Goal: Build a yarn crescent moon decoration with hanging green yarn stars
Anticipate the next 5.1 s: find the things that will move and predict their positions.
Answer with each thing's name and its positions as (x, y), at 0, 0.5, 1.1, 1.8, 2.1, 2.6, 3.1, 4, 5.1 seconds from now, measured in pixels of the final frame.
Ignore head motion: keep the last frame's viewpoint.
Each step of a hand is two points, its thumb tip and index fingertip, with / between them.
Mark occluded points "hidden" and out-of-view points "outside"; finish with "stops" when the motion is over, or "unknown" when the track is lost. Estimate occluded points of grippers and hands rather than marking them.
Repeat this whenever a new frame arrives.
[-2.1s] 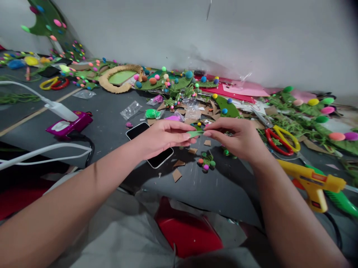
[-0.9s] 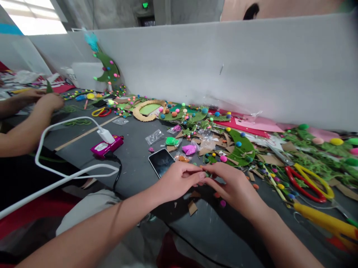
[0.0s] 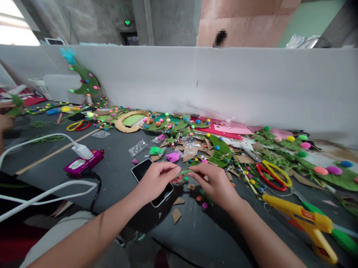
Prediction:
small green yarn star with beads: (184, 176) (186, 183) (185, 177) (185, 176) (185, 177) (181, 174) (184, 190) (183, 186) (183, 185)
left hand: (184, 169)/(185, 174) (194, 187)/(193, 192) (184, 169)/(185, 166) (181, 175)/(182, 168) (183, 172)/(182, 166) (179, 170)/(177, 167) unknown
right hand: (191, 174)/(187, 171) (183, 189)/(179, 172) (185, 186)/(180, 170) (183, 186)/(189, 179) (183, 187)/(182, 166) (185, 183)/(184, 179) (178, 197)/(192, 195) (179, 197)/(191, 196) (182, 194)/(190, 196)

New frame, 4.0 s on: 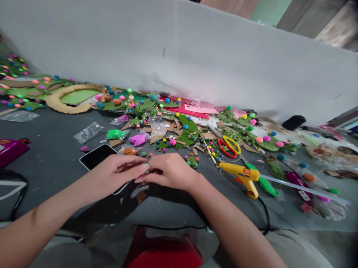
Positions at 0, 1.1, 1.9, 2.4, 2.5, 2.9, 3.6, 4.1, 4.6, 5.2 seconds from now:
small green yarn star with beads: (146, 168) (146, 167) (149, 165) (150, 163) (148, 162) (151, 158) (157, 146) hidden hidden hidden
bag of magenta clay: (139, 138) (139, 138) (139, 138) (139, 138) (139, 138) (139, 138) (139, 136) (153, 148) (152, 149) (147, 146)
left hand: (150, 168)/(153, 167) (152, 172)/(155, 168) (148, 170)/(144, 181) (144, 159)/(144, 173) (139, 158)/(148, 174) (133, 148)/(150, 161) (139, 141)/(138, 131) (155, 157)/(156, 139) (153, 151)/(155, 142) (147, 151)/(147, 141)
right hand: (139, 180)/(154, 177) (143, 176)/(154, 177) (140, 181)/(152, 180) (142, 176)/(161, 168) (141, 177)/(161, 166) (150, 160)/(160, 168) (163, 141)/(166, 147) (158, 141)/(161, 148) (162, 140)/(163, 147) (158, 145)/(162, 151)

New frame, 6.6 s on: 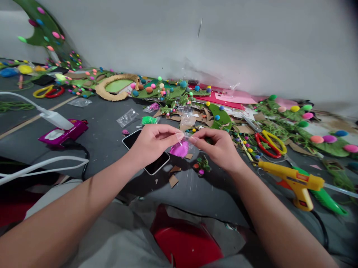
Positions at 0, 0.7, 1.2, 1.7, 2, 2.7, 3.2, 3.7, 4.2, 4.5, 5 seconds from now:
bag of magenta clay: (180, 147) (180, 152) (180, 152) (178, 152) (177, 149) (181, 151) (178, 147) (193, 139) (178, 125) stops
bag of orange clay: (161, 137) (161, 137) (161, 137) (161, 137) (161, 137) (161, 137) (161, 137) (161, 137) (163, 137) (170, 129) (183, 143)
left hand: (184, 137)/(185, 136) (186, 139)/(186, 141) (186, 140)/(185, 143) (187, 141)/(185, 145) (185, 138)/(184, 142) (188, 140)/(186, 142) (183, 132)/(179, 139) (160, 132)/(164, 124) (159, 137)/(162, 127) (169, 135)/(169, 122) (176, 152)/(183, 130)
right hand: (190, 140)/(191, 143) (188, 144)/(190, 145) (187, 145)/(190, 147) (188, 143)/(190, 147) (189, 142)/(191, 146) (188, 143)/(191, 148) (191, 141)/(192, 145) (200, 129)/(205, 140) (201, 127)/(197, 124) (191, 138)/(191, 128) (186, 150)/(185, 141)

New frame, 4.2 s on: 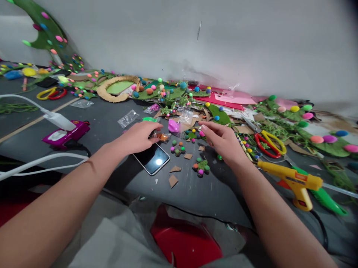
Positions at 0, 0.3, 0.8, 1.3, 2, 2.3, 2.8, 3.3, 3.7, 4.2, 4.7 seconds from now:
bag of orange clay: (163, 137) (170, 129) (183, 143) (189, 134) (183, 146) (183, 149) (182, 148) (186, 153) (186, 153) (182, 150) (181, 150)
left hand: (160, 138)/(162, 127) (169, 136)/(169, 123) (175, 152)/(182, 130) (177, 150)/(179, 125) (178, 142)/(179, 138) (180, 142)/(179, 135) (180, 138)/(180, 139) (185, 143)/(183, 144) (185, 143)/(184, 146) (181, 140)/(181, 143) (182, 140)/(180, 145)
right hand: (200, 127)/(197, 124) (191, 138)/(190, 129) (186, 150)/(185, 141) (194, 134)/(195, 141) (192, 138)/(188, 138) (189, 141)/(189, 144) (187, 143)/(187, 144) (185, 145)/(186, 145) (186, 146)/(188, 147) (188, 144)/(189, 145) (188, 143)/(189, 145)

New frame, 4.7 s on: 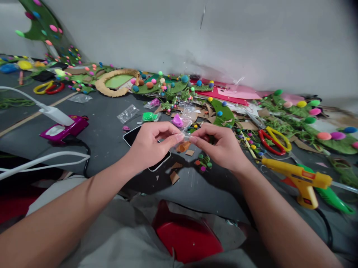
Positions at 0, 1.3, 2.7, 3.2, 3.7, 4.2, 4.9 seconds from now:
bag of orange clay: (183, 146) (185, 153) hidden (167, 121) stops
bag of green clay: (150, 117) (150, 117) (177, 125) (175, 136) (177, 137) (180, 144) (180, 144)
left hand: (184, 136)/(182, 141) (188, 137)/(182, 150) (177, 130)/(179, 109) (184, 146)/(181, 130) (188, 148)/(183, 136) (188, 153)/(186, 145) (188, 153)/(186, 148)

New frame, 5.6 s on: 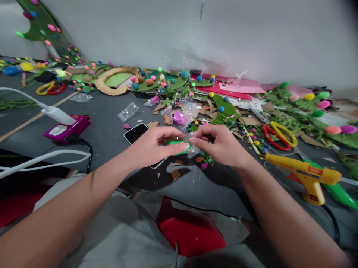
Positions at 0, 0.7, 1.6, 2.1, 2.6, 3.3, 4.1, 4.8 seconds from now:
small green yarn star with beads: hidden hidden hidden hidden hidden hidden (194, 126) (185, 142)
bag of green clay: (179, 146) (172, 153) (174, 156) (169, 152) (169, 149) (168, 151) (156, 121) (156, 121)
left hand: (190, 148)/(187, 141) (186, 140)/(182, 144) (184, 143)/(182, 148) (177, 138)/(172, 145) (177, 135)/(170, 144) (180, 139)/(176, 147) (163, 114)/(161, 106) (186, 146)/(191, 140)
right hand: (187, 141)/(194, 146) (183, 148)/(188, 151) (186, 146)/(189, 150) (182, 145)/(186, 150) (184, 142)/(187, 149) (180, 146)/(180, 147) (212, 107)/(203, 131) (185, 143)/(177, 135)

